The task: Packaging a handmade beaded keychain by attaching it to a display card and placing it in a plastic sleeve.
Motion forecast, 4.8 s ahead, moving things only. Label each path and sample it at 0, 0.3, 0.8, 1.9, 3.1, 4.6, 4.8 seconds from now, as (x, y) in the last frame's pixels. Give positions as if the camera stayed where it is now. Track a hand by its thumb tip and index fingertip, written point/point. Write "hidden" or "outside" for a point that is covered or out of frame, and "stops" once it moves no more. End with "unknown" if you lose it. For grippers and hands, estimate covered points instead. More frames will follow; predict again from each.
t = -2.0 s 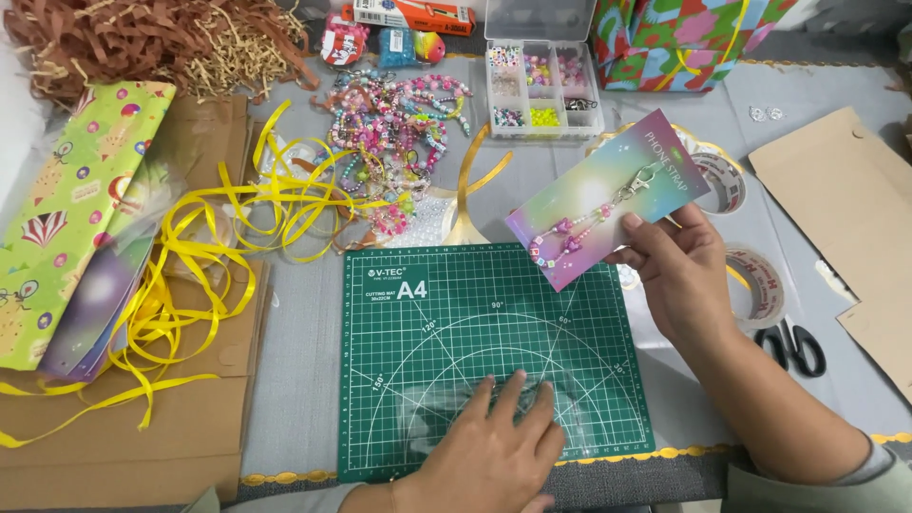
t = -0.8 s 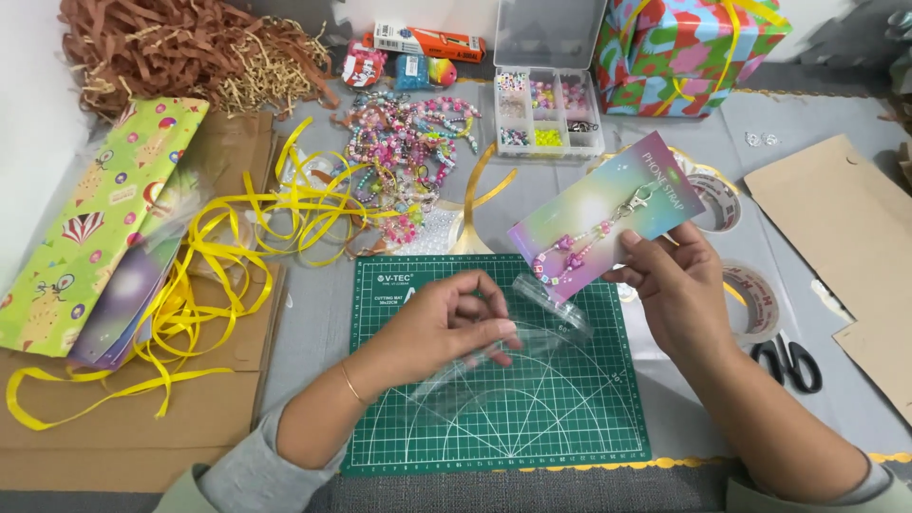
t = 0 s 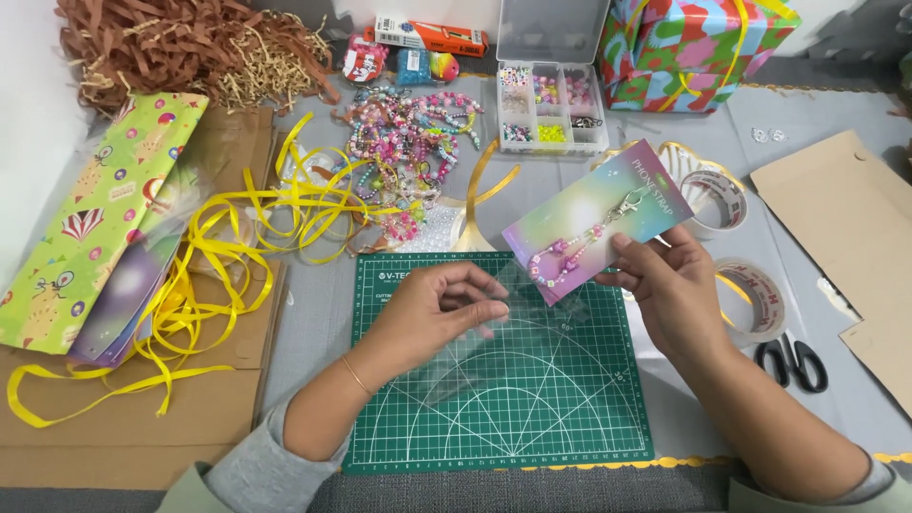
display card with beaded keychain: (597, 222) (587, 229) (582, 236) (575, 241) (564, 256) (519, 302) (517, 311)
clear plastic sleeve: (484, 342) (476, 341) (472, 337) (472, 341) (476, 343) (479, 355) (482, 360)
left hand: (505, 312)/(505, 295) (499, 299)/(499, 287) (490, 288)/(489, 280) (494, 294)/(496, 292) (496, 291)/(501, 292) (489, 276)/(504, 249) (488, 279)/(503, 253)
right hand: (619, 237)/(623, 215) (615, 245)/(618, 224) (608, 252)/(611, 229) (602, 252)/(606, 222) (593, 272)/(595, 236) (574, 277)/(573, 237) (569, 281)/(566, 248)

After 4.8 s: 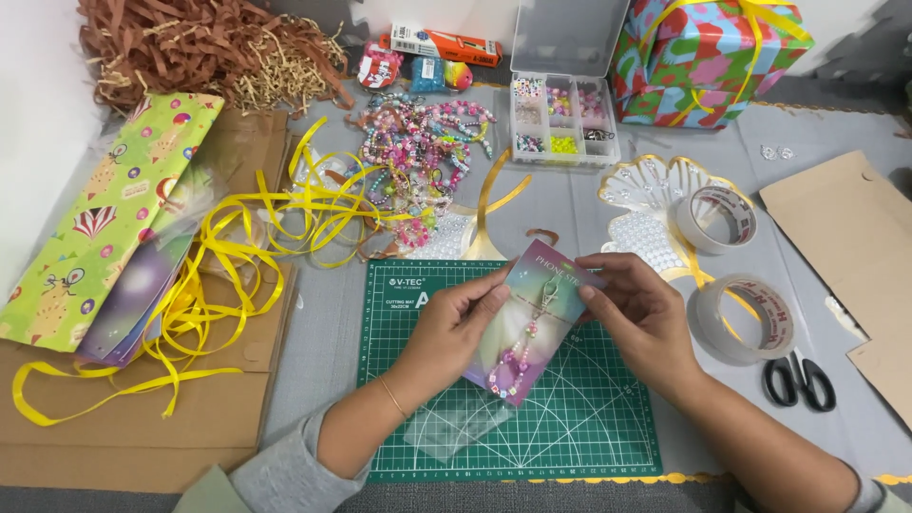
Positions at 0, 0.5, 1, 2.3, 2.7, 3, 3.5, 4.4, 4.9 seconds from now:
display card with beaded keychain: (529, 322) (501, 356) (493, 366) (508, 379) (513, 382) (505, 386) (493, 394) (516, 369) (517, 372)
clear plastic sleeve: (492, 370) (495, 366) (492, 369) (507, 383) (513, 382) (505, 383) (496, 388) (518, 362) (518, 365)
left hand: (501, 289)/(515, 264) (500, 284)/(517, 258) (500, 281)/(524, 256) (509, 291)/(515, 293) (513, 293)/(520, 296) (511, 291)/(519, 294) (511, 291)/(522, 295) (510, 286)/(511, 291) (509, 290)/(505, 280)
right hand: (581, 294)/(579, 261) (557, 320)/(552, 288) (542, 341)/(541, 296) (574, 316)/(567, 307) (577, 318)/(567, 311) (579, 316)/(566, 310) (573, 320)/(562, 316) (582, 304)/(576, 304) (584, 304)/(576, 303)

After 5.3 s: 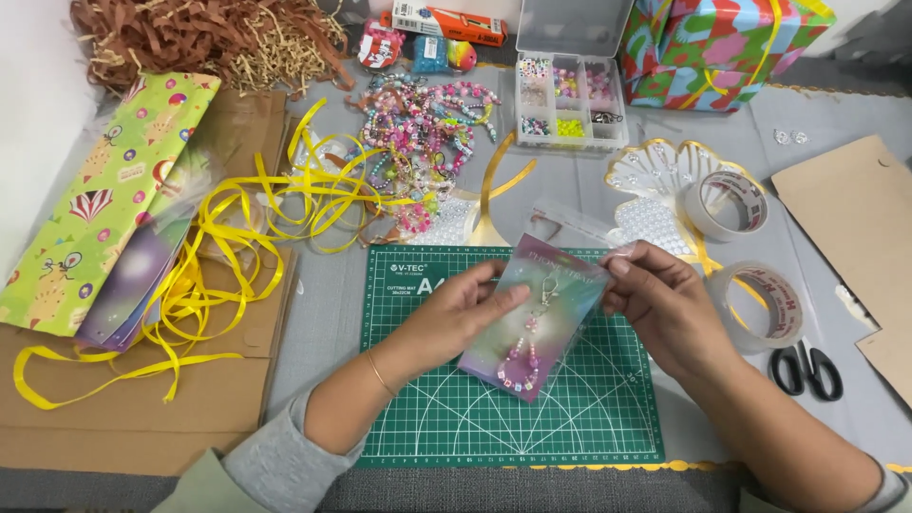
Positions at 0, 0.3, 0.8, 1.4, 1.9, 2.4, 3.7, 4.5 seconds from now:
display card with beaded keychain: (533, 319) (534, 319) (506, 276) (569, 249) (537, 333) (534, 362) (532, 372) (546, 406)
clear plastic sleeve: (537, 311) (539, 309) (503, 265) (565, 244) (537, 329) (534, 357) (533, 366) (546, 400)
left hand: (520, 293)/(529, 282) (529, 313)/(537, 301) (503, 279)/(499, 240) (519, 284)/(505, 237) (529, 311)/(537, 290) (522, 294)/(534, 283) (511, 279)/(519, 281) (535, 314)/(549, 307)
right hand: (619, 266)/(605, 264) (620, 258)/(613, 239) (524, 354)/(533, 309) (594, 308)/(603, 252) (594, 281)/(572, 256) (570, 280)/(562, 269) (581, 275)/(579, 257) (551, 304)/(545, 299)

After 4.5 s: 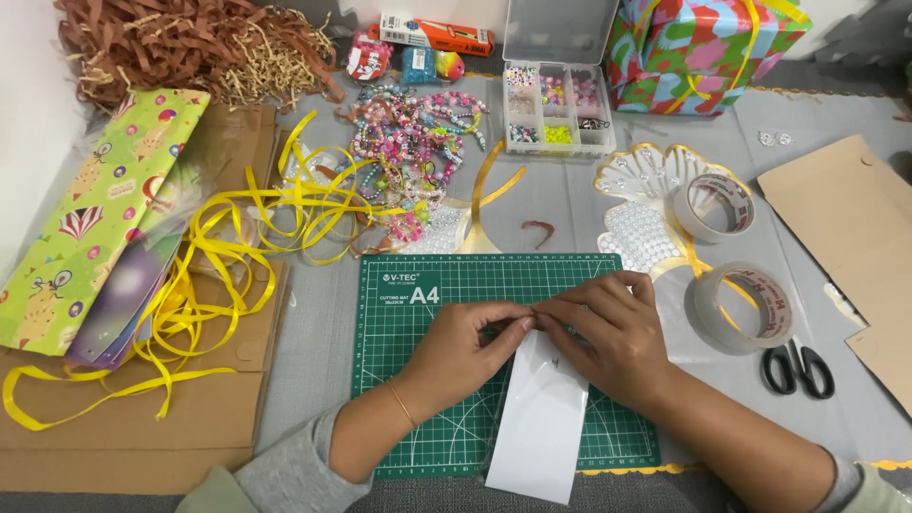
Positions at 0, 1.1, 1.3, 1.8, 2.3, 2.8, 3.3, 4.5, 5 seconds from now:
display card with beaded keychain: (540, 413) (538, 356) (530, 349) (523, 342) (524, 349) (524, 354) (522, 355) (526, 354) (531, 360)
clear plastic sleeve: (540, 408) (538, 352) (530, 345) (523, 340) (524, 345) (524, 350) (522, 350) (526, 349) (531, 356)
thin clear adhesive backing strip: hidden (570, 267) (588, 261) (561, 242) (548, 246) (550, 251) (548, 253) hidden hidden
left hand: (527, 322)/(541, 314) (486, 274)/(503, 273) (479, 269)/(498, 274) (466, 263)/(486, 269) (473, 265)/(490, 273) (479, 271)/(496, 279) (478, 270)/(497, 279) (502, 283)/(508, 261) (503, 282)/(513, 284)
right hand: (542, 311)/(536, 306) (613, 251)/(599, 254) (632, 246)/(618, 250) (634, 240)/(638, 199) (607, 241)/(620, 236) (620, 251)/(617, 240) (651, 277)/(638, 234) (570, 286)/(561, 275) (571, 289)/(563, 280)

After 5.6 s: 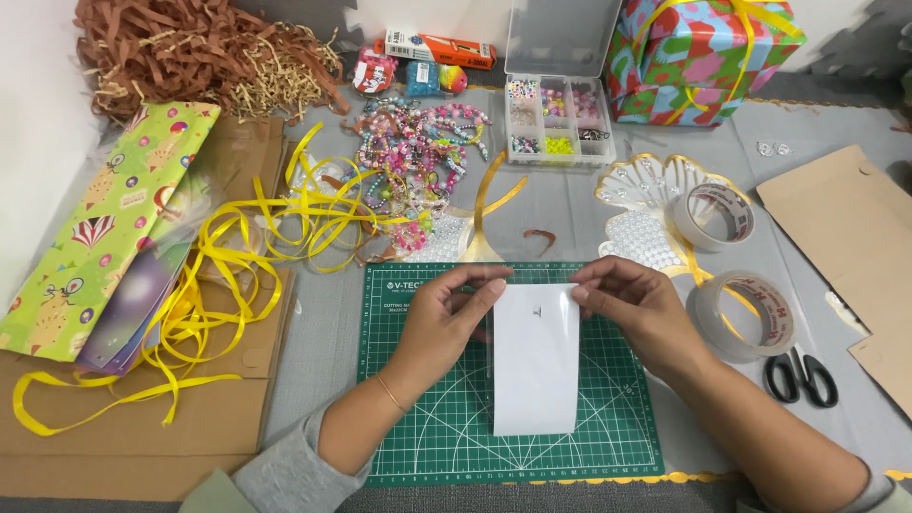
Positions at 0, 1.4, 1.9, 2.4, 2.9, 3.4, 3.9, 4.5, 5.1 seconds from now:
display card with beaded keychain: (536, 358) (526, 394) (528, 387) (558, 385) (559, 352) (585, 243) (555, 227) (574, 267) (591, 277)
clear plastic sleeve: (536, 355) (526, 391) (528, 384) (558, 383) (559, 351) (585, 241) (555, 225) (575, 263) (591, 275)
left hand: (504, 286)/(510, 276) (555, 347)/(540, 318) (536, 331)/(524, 309) (533, 324)/(516, 285) (529, 307)/(531, 296) (536, 163)/(554, 149) (524, 144)/(534, 126) (529, 183)/(549, 158) (528, 213)/(550, 198)
right hand: (575, 295)/(571, 278) (567, 309)/(564, 314) (571, 307)/(567, 311) (580, 294)/(578, 301) (615, 277)/(606, 276) (741, 154)/(705, 131) (645, 149)/(637, 115) (669, 161)/(656, 147) (698, 198)/(681, 188)

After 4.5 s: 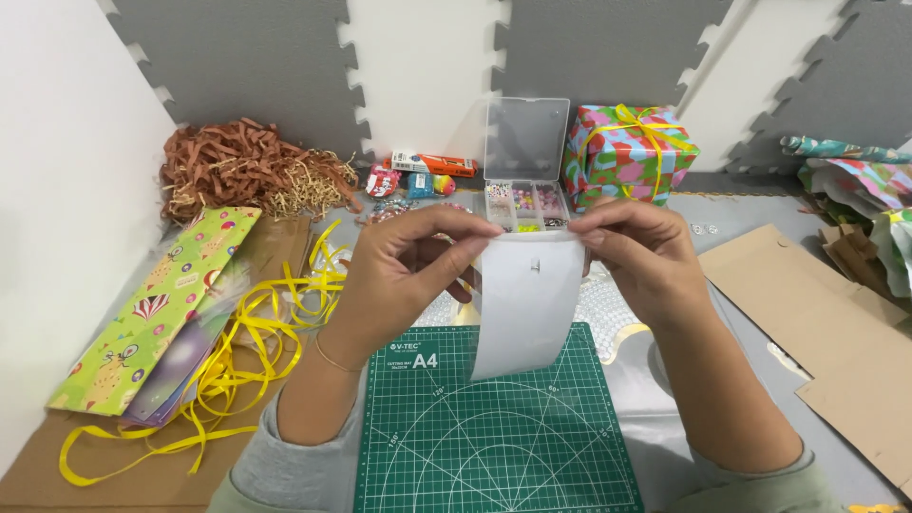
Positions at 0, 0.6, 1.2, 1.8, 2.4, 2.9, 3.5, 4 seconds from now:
display card with beaded keychain: (526, 305) (534, 308) (536, 309) (542, 308) (537, 289) (513, 309) (485, 250) (467, 244)
clear plastic sleeve: (526, 302) (534, 306) (536, 309) (542, 308) (537, 289) (513, 309) (485, 250) (467, 244)
left hand: (484, 244)/(495, 230) (484, 261)/(496, 252) (480, 268)/(508, 268) (474, 274)/(507, 276) (510, 269)/(500, 263) (472, 245)/(478, 206) (458, 214)/(472, 219) (416, 187)/(442, 207)
right hand: (588, 234)/(578, 225) (605, 256)/(591, 250) (607, 262)/(595, 264) (618, 259)/(608, 270) (594, 258)/(599, 252) (547, 273)/(504, 230) (511, 279)/(514, 234) (507, 316)/(495, 251)

